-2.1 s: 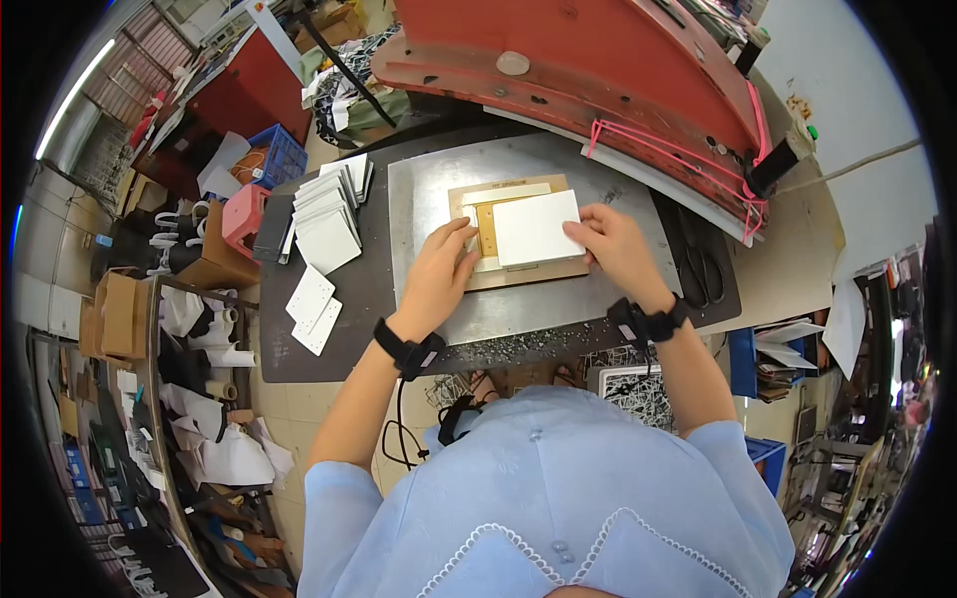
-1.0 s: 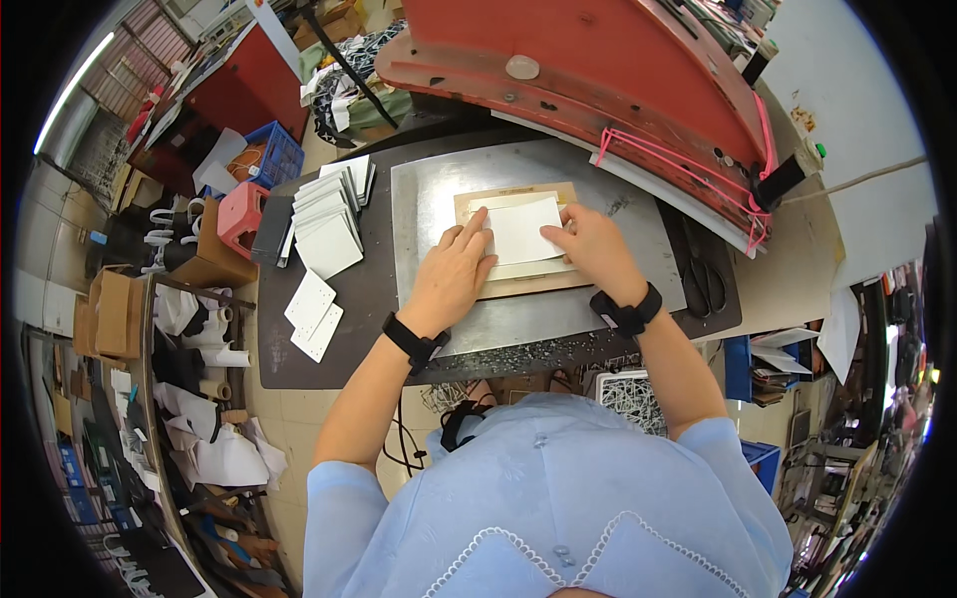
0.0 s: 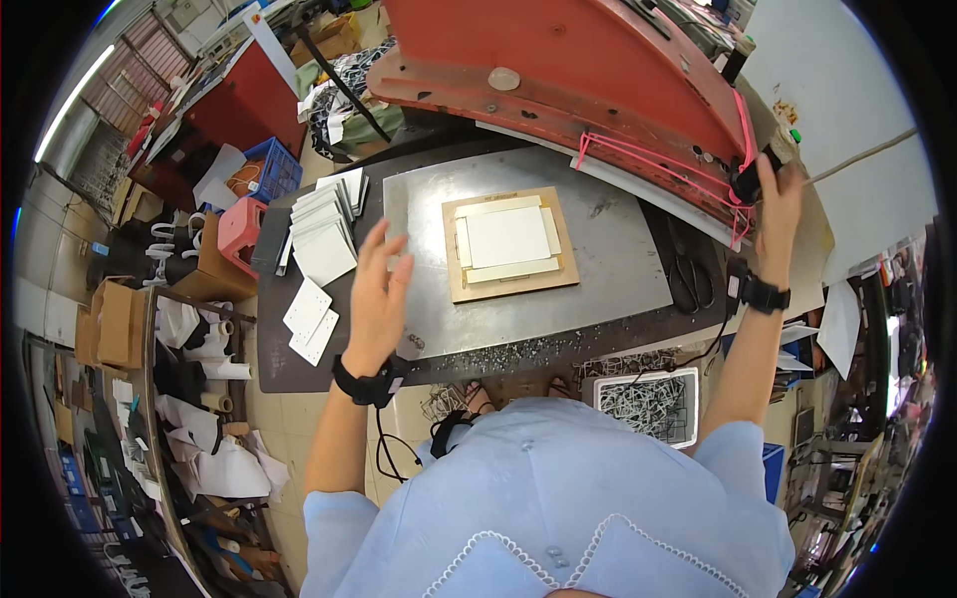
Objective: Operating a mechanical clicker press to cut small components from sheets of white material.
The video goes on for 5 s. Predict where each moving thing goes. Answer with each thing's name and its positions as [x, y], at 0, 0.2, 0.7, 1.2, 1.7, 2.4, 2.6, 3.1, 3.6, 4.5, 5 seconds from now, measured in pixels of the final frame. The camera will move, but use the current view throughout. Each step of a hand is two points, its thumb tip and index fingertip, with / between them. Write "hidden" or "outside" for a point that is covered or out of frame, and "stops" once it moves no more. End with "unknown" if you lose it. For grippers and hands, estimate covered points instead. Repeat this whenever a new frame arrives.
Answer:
red press swing arm: [591, 84] [586, 81] [574, 115] [545, 166] [488, 183] [506, 179] [557, 154] [582, 109] [583, 85] stops
white rectangular sheet: [507, 238] [507, 238] [507, 238] [507, 238] [507, 238] [507, 238] [507, 238] [507, 238] [508, 237] [421, 231] [317, 340]
thin white offcut frame: hidden hidden hidden hidden hidden hidden hidden hidden hidden [507, 245] [688, 364]
left hand: [407, 262]/[402, 238] [477, 337]/[481, 322] [560, 373]/[575, 340] [401, 367]/[481, 308] [294, 351]/[348, 337] [317, 396]/[394, 339] [562, 402]/[528, 274] [477, 289]/[475, 265] [478, 268]/[469, 236] [386, 256]/[392, 242] [299, 296]/[283, 290]
right hand: [754, 162]/[784, 155] [734, 154]/[754, 140] [698, 294]/[729, 232] [800, 177]/[770, 135] [743, 206]/[715, 215] [728, 202]/[717, 160] [767, 158]/[764, 135] [744, 218]/[728, 186] [561, 256]/[569, 234] [549, 244]/[540, 234] [697, 354]/[693, 342]

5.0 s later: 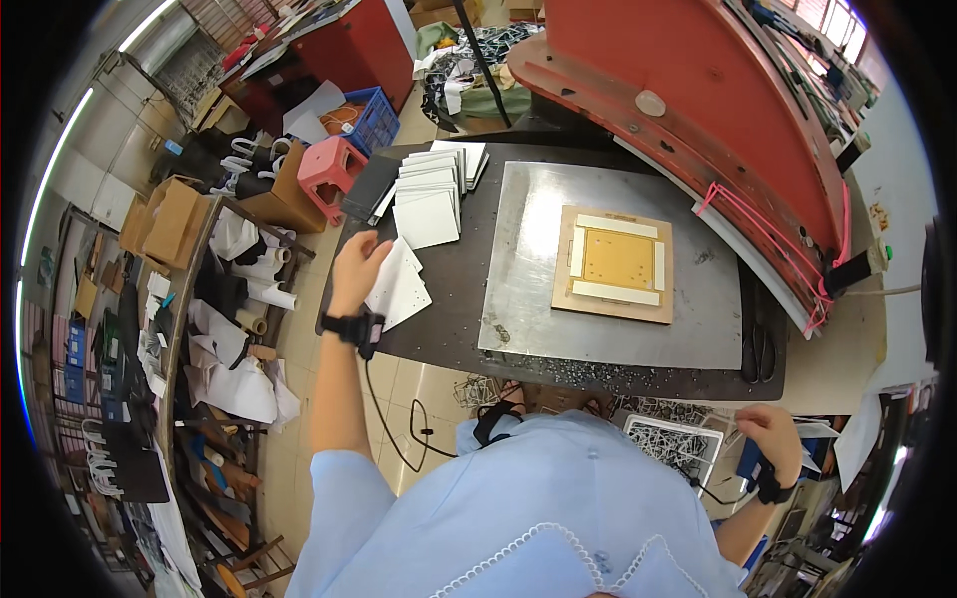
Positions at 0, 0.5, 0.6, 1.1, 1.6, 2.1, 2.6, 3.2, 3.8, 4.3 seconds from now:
red press swing arm: [718, 138] [718, 138] [718, 138] [718, 138] [718, 138] [718, 138] [718, 138] [723, 131] [707, 175] [663, 199]
white rectangular sheet: [426, 220] [424, 216] [416, 194] [633, 302] [626, 258] [629, 258] [631, 263] [631, 263] [631, 263] hidden
left hand: [389, 247]/[373, 235] [398, 216]/[383, 223] [391, 205]/[376, 213] [573, 287]/[576, 264] [580, 268]/[585, 247] [580, 274]/[588, 245] [572, 253]/[574, 219] [557, 327]/[563, 320] [659, 399]/[680, 357] [518, 338]/[567, 280]
right hand: [744, 427]/[743, 414] [738, 397]/[741, 375] [726, 383]/[725, 366] [660, 301]/[655, 298] [646, 254]/[646, 257] [650, 279]/[658, 260] [680, 274]/[694, 249] [839, 253]/[853, 248] [827, 356]/[848, 319] [876, 299]/[868, 257]

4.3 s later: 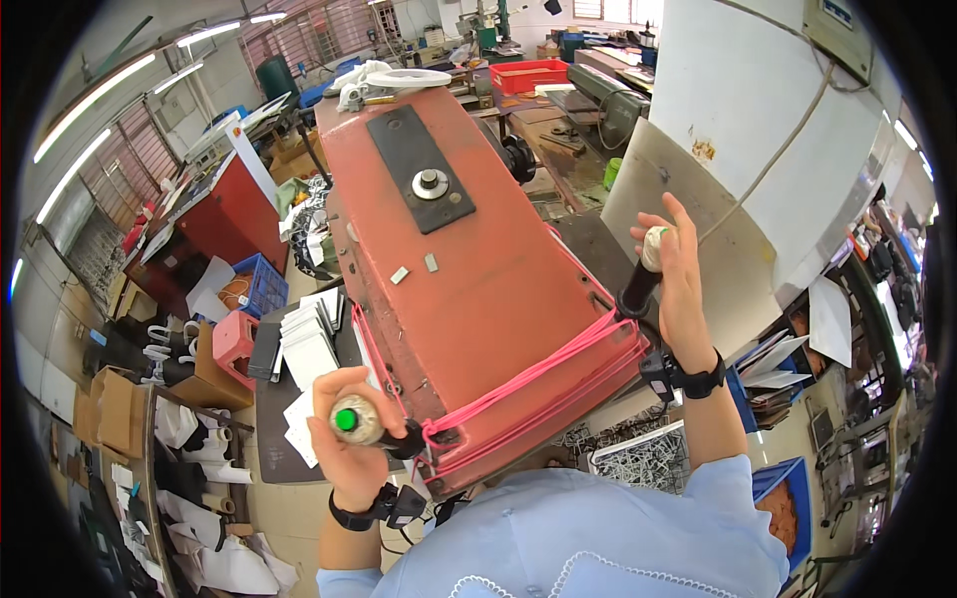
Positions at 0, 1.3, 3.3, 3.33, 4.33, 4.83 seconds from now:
red press swing arm: [464, 274] [501, 256] [503, 191] stops
white rectangular sheet: hidden hidden [321, 390] [317, 401] [316, 419] [316, 419]
white rectangular sheet: [311, 359] [311, 359] [311, 359] [311, 359] [314, 348] [485, 338]
left hand: [329, 411]/[360, 368] [516, 463]/[458, 338] [307, 398]/[298, 380] [300, 404]/[290, 387] [291, 359]/[299, 369] [428, 360]/[423, 343]
right hand: [675, 226]/[661, 198] [712, 187]/[692, 179] [522, 325]/[518, 319] [530, 328]/[526, 324] [583, 384]/[578, 374] [505, 334]/[508, 333]

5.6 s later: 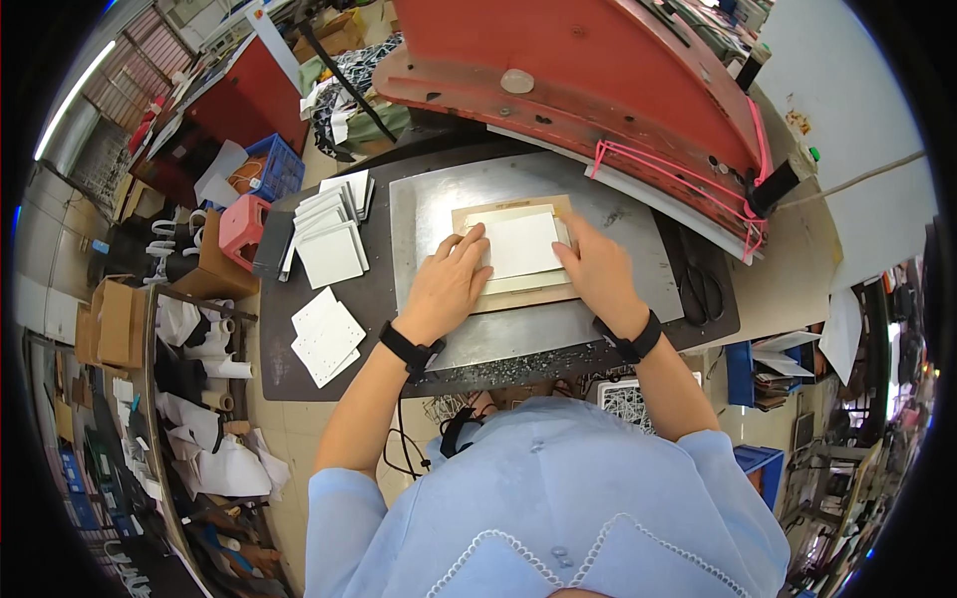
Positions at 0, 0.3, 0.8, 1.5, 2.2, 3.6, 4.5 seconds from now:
red press swing arm: [606, 90] [606, 90] [606, 90] [606, 101] [579, 172] [589, 164] [599, 89]
left hand: [487, 273]/[485, 242] [484, 274]/[486, 239] [413, 249]/[399, 216] [529, 359]/[536, 346] [486, 412]/[531, 321] [624, 415]/[600, 296] [488, 276]/[478, 260]
right hand: [556, 252]/[563, 230] [557, 273]/[553, 254] [693, 199]/[727, 172] [743, 223]/[763, 204] [809, 188]/[788, 156] [811, 167]/[796, 147] [621, 266]/[631, 232]

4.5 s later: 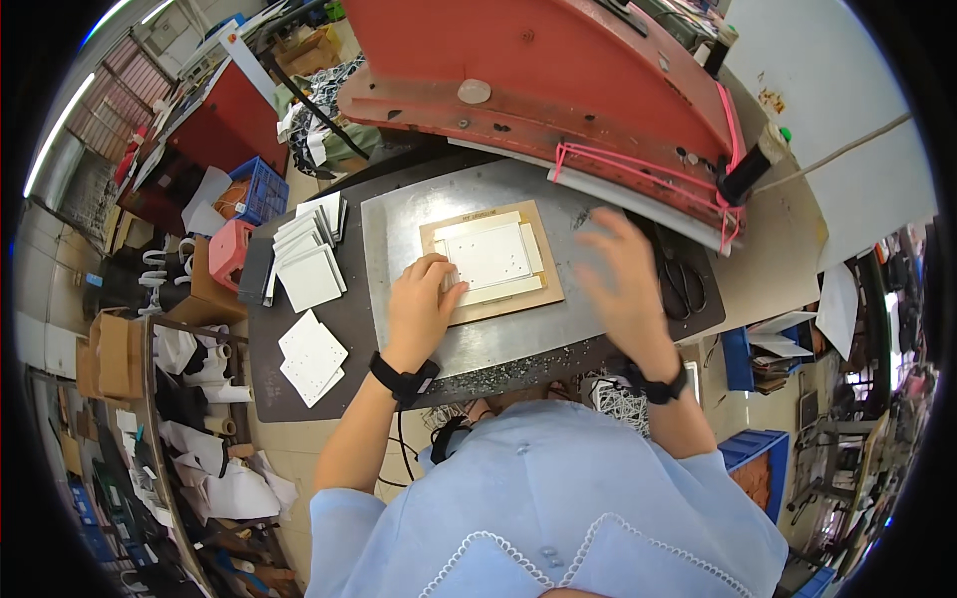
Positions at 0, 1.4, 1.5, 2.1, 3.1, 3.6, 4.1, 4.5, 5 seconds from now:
white rectangular sheet: [487, 256] [385, 298] [370, 311] [311, 366] stops
white rectangular sheet: [311, 281] [311, 281] [311, 281] [315, 277] [515, 280] [491, 254] [485, 257] [474, 268] [474, 268]
left hand: [460, 287]/[450, 272] [352, 313]/[354, 297] [330, 311]/[335, 294] [312, 292]/[288, 297] [448, 295]/[442, 276] [458, 284]/[455, 261] [458, 288]/[455, 249] [406, 266]/[389, 229] [426, 334]/[453, 335]
right hand: [591, 268]/[598, 232] [542, 303]/[535, 295] [553, 306]/[546, 300] [652, 344]/[648, 322] [552, 275]/[552, 277] [521, 247]/[526, 250] [522, 269]/[517, 252] [641, 194]/[662, 160] [736, 139]/[752, 136]

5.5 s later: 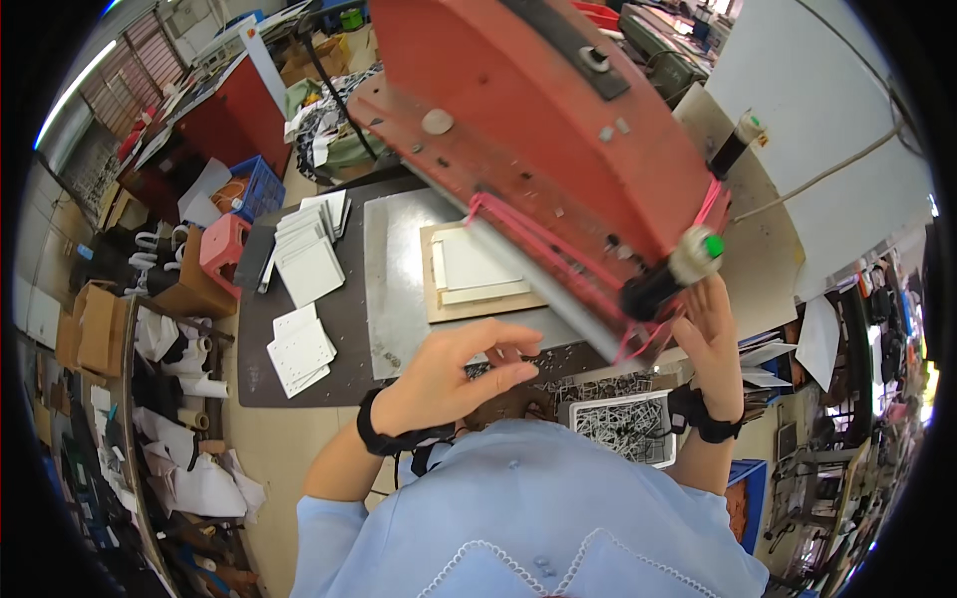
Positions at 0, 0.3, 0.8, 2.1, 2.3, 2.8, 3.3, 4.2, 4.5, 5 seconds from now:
red press swing arm: [550, 149] [547, 179] [465, 204] [553, 175] [557, 165] [560, 115] stops
white rectangular sheet: [474, 262] [474, 262] [474, 262] [474, 262] [474, 262] [480, 258] [471, 253] [437, 324] [425, 305] [295, 348]
thin white offcut frame: hidden hidden hidden hidden hidden hidden hidden [435, 304] [448, 335] [673, 391]
left hand: [524, 374]/[536, 337] [553, 404]/[527, 268] [268, 347]/[327, 330] [591, 400]/[575, 281] [504, 349]/[509, 311] [454, 288]/[447, 262] [452, 270]/[442, 240] [408, 332]/[402, 297] [401, 317]/[404, 308] [274, 346]/[275, 335]
right hand: [673, 317]/[699, 248] [765, 195]/[766, 176] [713, 227]/[683, 208] [740, 190]/[774, 174] [744, 263]/[683, 222] [628, 248]/[650, 209] [503, 264]/[511, 259] [468, 287]/[460, 272] [485, 331]/[476, 319] [667, 368]/[665, 362]

